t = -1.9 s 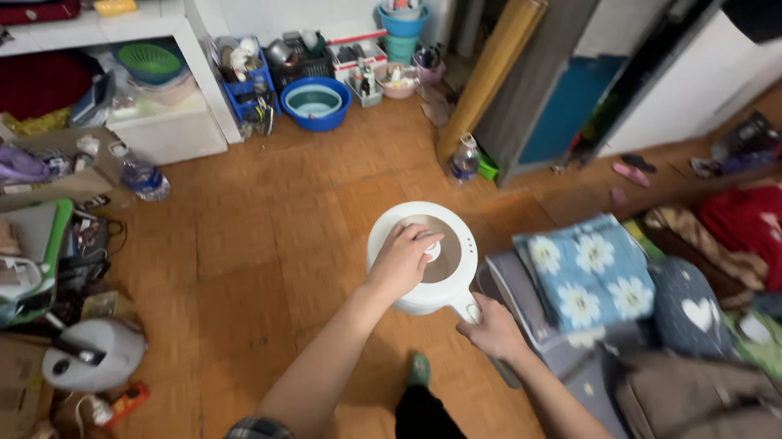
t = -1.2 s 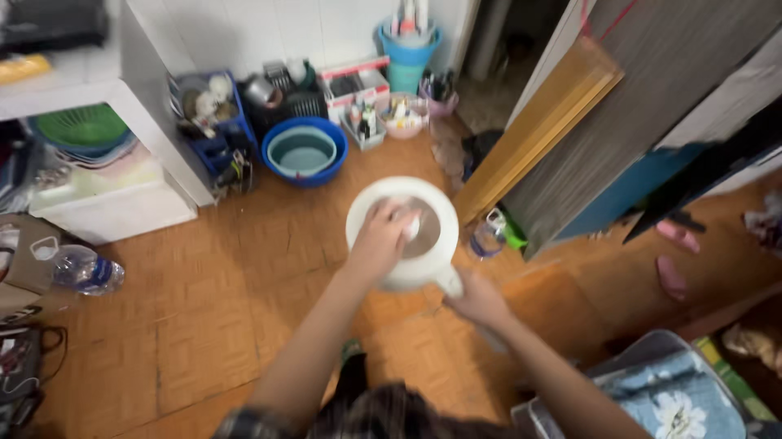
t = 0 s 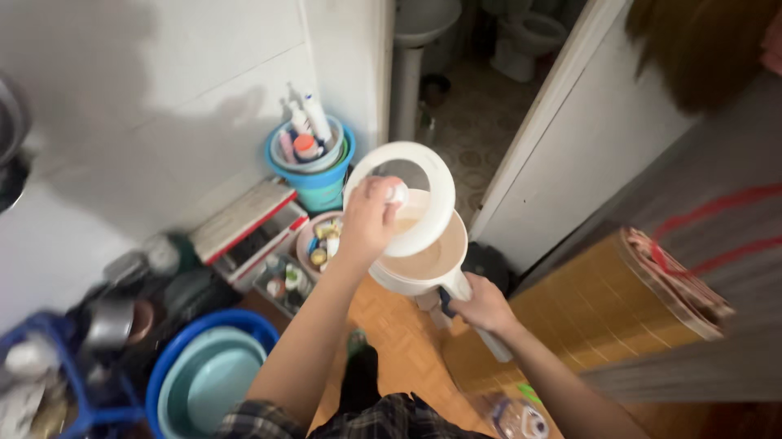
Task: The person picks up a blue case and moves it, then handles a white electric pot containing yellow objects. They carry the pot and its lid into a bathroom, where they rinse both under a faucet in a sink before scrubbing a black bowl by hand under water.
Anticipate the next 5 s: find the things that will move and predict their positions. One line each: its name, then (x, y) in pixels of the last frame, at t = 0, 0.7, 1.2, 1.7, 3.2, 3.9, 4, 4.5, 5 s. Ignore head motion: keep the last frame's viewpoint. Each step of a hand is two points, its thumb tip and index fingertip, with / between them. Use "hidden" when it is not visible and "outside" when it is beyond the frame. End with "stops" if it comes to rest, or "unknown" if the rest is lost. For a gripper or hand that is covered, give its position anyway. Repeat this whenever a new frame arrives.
white electric pot with long handle: (422, 254) (444, 110) (443, 115) (470, 94) (462, 69) (351, 21) (338, 1) outside outside
white-rimmed glass pot lid: (400, 198) (410, 22) (448, 3) outside (405, 14) outside outside outside (298, 5)
left hand: (393, 207)/(397, 183) (403, 24)/(403, 15) outside outside (406, 5)/(404, 5) outside outside outside outside
right hand: (453, 305)/(455, 291) (450, 147)/(458, 141) (454, 130)/(457, 134) (478, 90)/(479, 98) (455, 101)/(468, 93) (396, 30)/(388, 23) (385, 13)/outside outside (417, 6)/outside

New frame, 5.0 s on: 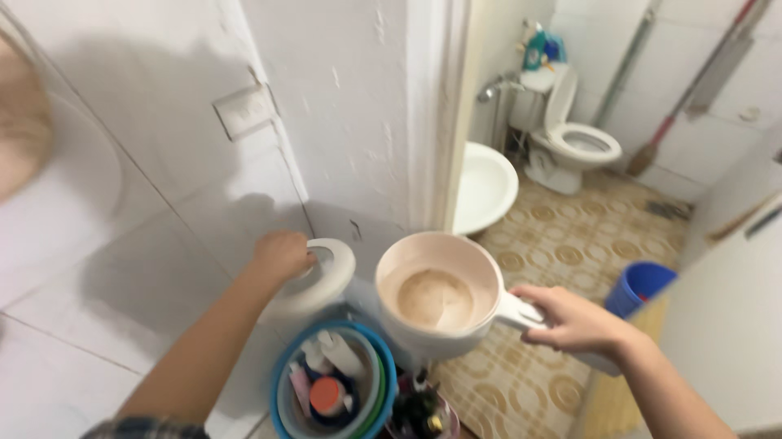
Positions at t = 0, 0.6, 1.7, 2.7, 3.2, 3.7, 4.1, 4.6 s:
white electric pot with long handle: (437, 294) (543, 217) (475, 180) (467, 179) (466, 183) (464, 186) (474, 178) (500, 142)
white-rimmed glass pot lid: (310, 278) (484, 282) (440, 162) (431, 156) (427, 153) (430, 160) (438, 150) (458, 128)
left hand: (311, 260)/(303, 258) (475, 261)/(479, 267) (440, 159)/(449, 160) (432, 157)/(435, 155) (427, 151)/(435, 147) (429, 155)/(439, 154) (433, 143)/(446, 145) (448, 117)/(460, 122)
right hand: (526, 337)/(502, 294) (600, 259)/(597, 244) (511, 180)/(498, 170) (505, 175)/(487, 169) (506, 178)/(488, 173) (502, 181)/(485, 175) (514, 175)/(498, 168) (539, 146)/(525, 138)

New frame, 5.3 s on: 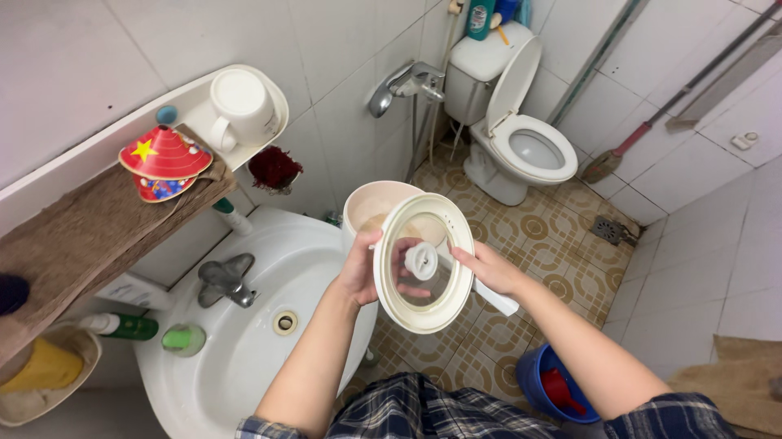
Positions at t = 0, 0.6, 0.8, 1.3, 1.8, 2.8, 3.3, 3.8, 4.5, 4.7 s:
white electric pot with long handle: (381, 212) (386, 219) (397, 223) (385, 221) (365, 231) (282, 292) (276, 306) (306, 288) (345, 250) (333, 259)
white-rimmed glass pot lid: (423, 262) (428, 292) (439, 295) (423, 295) (414, 297) (363, 326) (362, 327) (385, 290) (327, 290) (323, 293)
left hand: (380, 228)/(429, 244) (407, 248)/(397, 218) (401, 267)/(397, 237) (385, 251)/(399, 223) (401, 269)/(406, 231) (324, 301)/(300, 271) (323, 313)/(297, 284) (310, 340)/(311, 333) (293, 291)/(309, 285) (283, 304)/(293, 303)
right hand: (457, 248)/(443, 249) (458, 245)/(445, 244) (469, 249)/(457, 249) (454, 252)/(447, 251) (436, 249)/(428, 249) (360, 270)/(352, 270) (354, 271)/(353, 275) (367, 240)/(365, 242) (289, 277)/(295, 242) (316, 313)/(304, 241)

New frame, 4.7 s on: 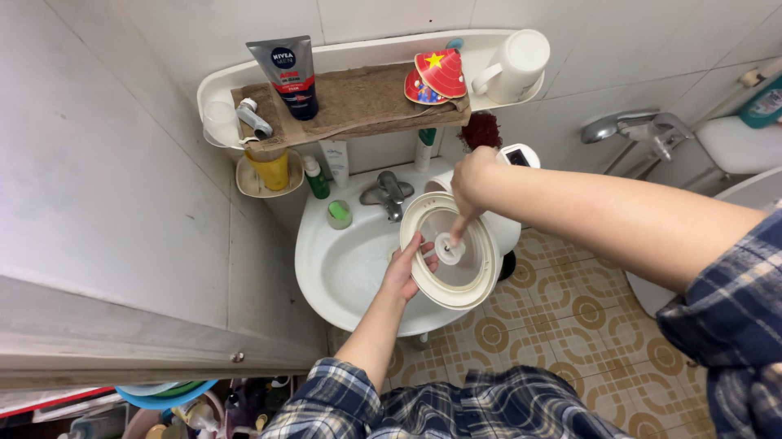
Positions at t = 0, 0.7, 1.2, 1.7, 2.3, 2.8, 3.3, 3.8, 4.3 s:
white electric pot with long handle: (499, 219) (484, 186) (466, 227) (409, 251) (331, 371) outside outside outside outside
white-rimmed glass pot lid: (448, 249) (389, 232) (420, 194) (414, 245) outside outside outside outside outside
left hand: (416, 235)/(421, 240) (355, 252)/(365, 236) (410, 253)/(402, 193) (414, 320)/(426, 244) outside/(328, 382) outside outside outside outside
right hand: (460, 250)/(480, 193) (548, 207)/(556, 199) (510, 289)/(527, 287) (469, 301)/(481, 296) (412, 356)/(408, 349) outside outside outside outside

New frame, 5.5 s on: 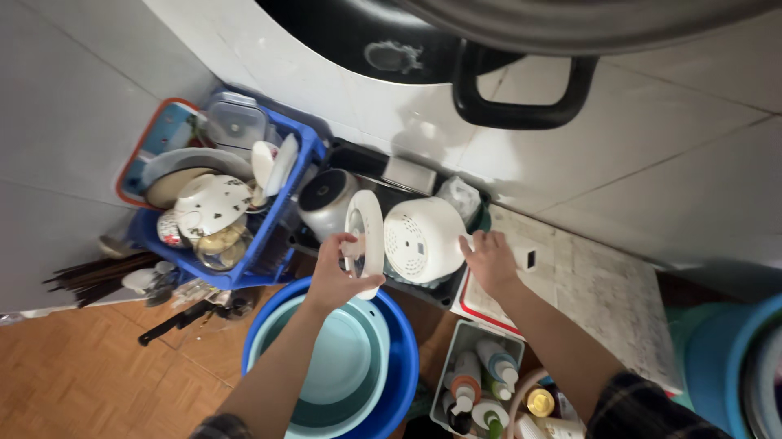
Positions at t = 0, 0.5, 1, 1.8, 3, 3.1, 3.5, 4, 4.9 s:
white-rimmed glass pot lid: (363, 243) (400, 221) (389, 222) outside hidden hidden hidden hidden hidden
left hand: (381, 280)/(354, 240) (406, 248)/(386, 216) (374, 230)/(362, 211) outside unknown
right hand: (476, 255)/(461, 234) (475, 294)/(465, 269) (468, 321)/(459, 307) outside unknown

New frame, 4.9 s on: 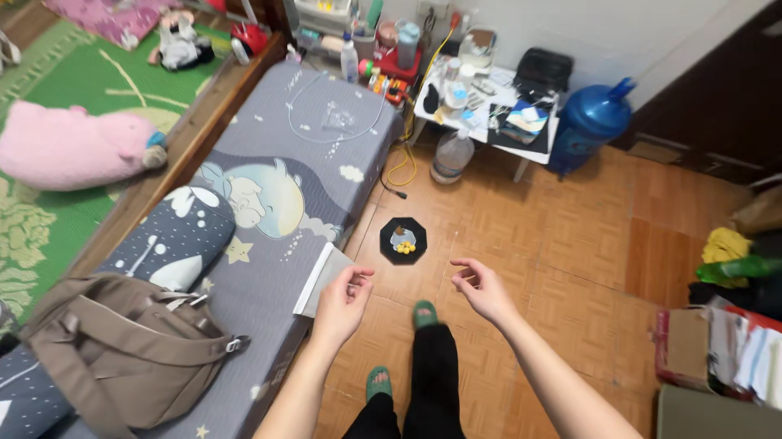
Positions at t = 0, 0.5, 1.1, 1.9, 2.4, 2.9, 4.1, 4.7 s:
black octagonal bowl with yellow balls: (403, 240) (403, 240) (405, 246) (412, 248) (384, 267) (302, 428) outside hidden
left hand: (369, 284)/(370, 274) (383, 212)/(382, 206) (391, 223)/(390, 219) (387, 235)/(386, 231) (342, 325)/(325, 308) outside unknown
right hand: (456, 280)/(454, 264) (423, 233)/(421, 226) (424, 241)/(426, 226) (439, 239)/(434, 230) (431, 257)/(420, 243) (358, 367)/(328, 361) unknown

